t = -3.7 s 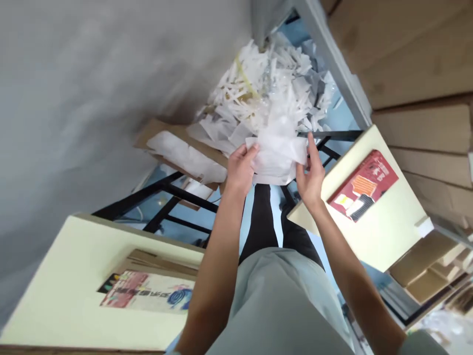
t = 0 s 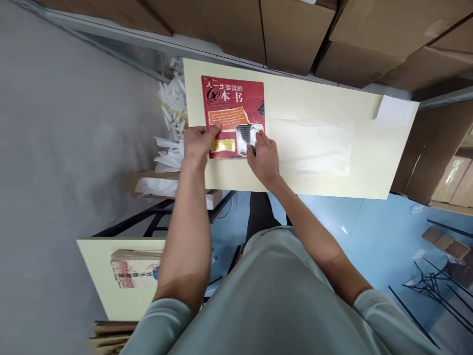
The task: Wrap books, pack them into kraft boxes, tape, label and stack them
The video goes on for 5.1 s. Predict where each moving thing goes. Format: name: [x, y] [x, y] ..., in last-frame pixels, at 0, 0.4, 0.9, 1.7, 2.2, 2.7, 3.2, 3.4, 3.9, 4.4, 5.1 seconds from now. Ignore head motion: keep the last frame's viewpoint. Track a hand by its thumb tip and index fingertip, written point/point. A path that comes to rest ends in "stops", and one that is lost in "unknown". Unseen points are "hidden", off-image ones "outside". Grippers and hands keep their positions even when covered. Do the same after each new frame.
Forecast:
red book: [234, 118] [261, 118] [290, 145] [289, 143] [290, 143] [290, 144] [267, 138] [228, 127] [213, 102] [213, 101] [196, 110]
white translucent wrapping sheet: [308, 147] [308, 147] [308, 147] [337, 139] [297, 142] [296, 144] [275, 137] [235, 125] [219, 100] [217, 96] [205, 112]
right hand: [245, 144]/[249, 132] [288, 146]/[288, 133] [312, 149]/[309, 147] [330, 155]/[325, 152] [288, 165]/[280, 160] [300, 141]/[303, 146] [280, 147]/[282, 142] [243, 132]/[251, 129] [230, 112]/[245, 94] [232, 108]/[245, 98] [182, 250]/[185, 222]

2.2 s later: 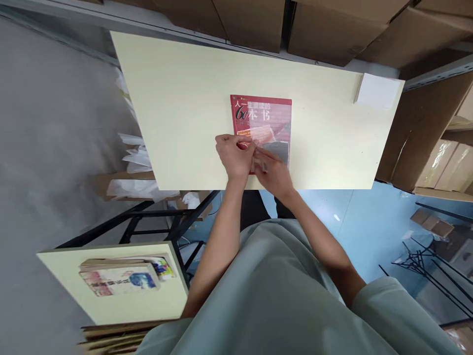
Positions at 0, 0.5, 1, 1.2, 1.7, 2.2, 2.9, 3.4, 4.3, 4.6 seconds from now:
red book: [262, 135] [262, 137] [220, 131] [163, 119] [161, 87] [159, 86] [131, 97] stops
white translucent wrapping sheet: [269, 134] [268, 136] [229, 129] [172, 116] [168, 85] [163, 79] [144, 100] stops
left hand: [255, 141]/[248, 140] [250, 140]/[245, 142] [199, 142]/[208, 134] [156, 135]/[165, 124] [151, 103]/[134, 77] [142, 100]/[115, 78] [135, 347]/[135, 342] outside outside/[176, 354] [180, 347]/[183, 348]
right hand: [261, 161]/[253, 155] [273, 132]/[278, 138] [234, 142]/[244, 135] [181, 126]/[202, 121] [185, 99]/[202, 76] [186, 94]/[202, 81] [130, 268]/[136, 234] outside outside [163, 347]/[163, 334]

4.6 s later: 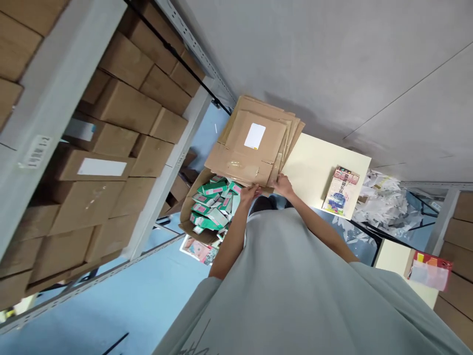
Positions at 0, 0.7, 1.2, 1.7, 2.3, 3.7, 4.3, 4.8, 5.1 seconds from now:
bunch of small flattened kraft boxes: [253, 145] [260, 149] [291, 150] [307, 138] [257, 144] [290, 162] stops
kraft box with white label: hidden hidden [245, 140] [246, 140] [45, 21] outside outside outside outside
left hand: [258, 185]/[257, 188] [240, 164]/[229, 159] [229, 160]/[221, 154] [214, 152]/[215, 149] [22, 126]/[3, 113] outside/[437, 349] outside outside outside
right hand: [273, 181]/[276, 177] [272, 173]/[278, 175] [290, 178]/[299, 177] [299, 176]/[311, 175] [262, 166]/[268, 168] outside outside outside outside

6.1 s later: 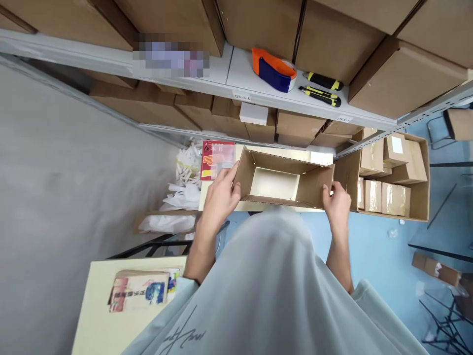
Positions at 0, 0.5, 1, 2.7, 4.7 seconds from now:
kraft box with white label: [283, 180] [276, 178] [273, 183] [281, 184] [277, 173]
left hand: [237, 184]/[241, 162] [232, 188]/[236, 167] [246, 171]/[248, 180] [255, 178]/[248, 165] unknown
right hand: [325, 185]/[325, 189] [314, 154]/[319, 160] [308, 163]/[302, 166] [308, 177]/[312, 175] [303, 170]/[304, 162]

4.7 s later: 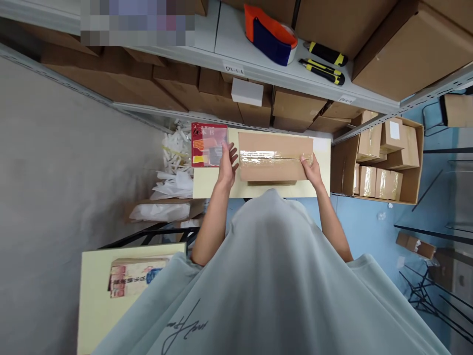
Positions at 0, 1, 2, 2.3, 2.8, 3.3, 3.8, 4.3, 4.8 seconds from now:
orange and blue tape dispenser: [271, 36] [271, 36] [268, 31] [257, 58] [257, 140] [248, 167] [248, 174] [257, 171] [283, 161]
right hand: [302, 155]/[303, 147] [293, 156]/[297, 152] [276, 46]/[275, 39] [263, 72]/[261, 76] [257, 160]/[257, 155] [251, 184]/[253, 184] [265, 179]/[265, 181] [277, 176]/[276, 179] [288, 171]/[297, 170]

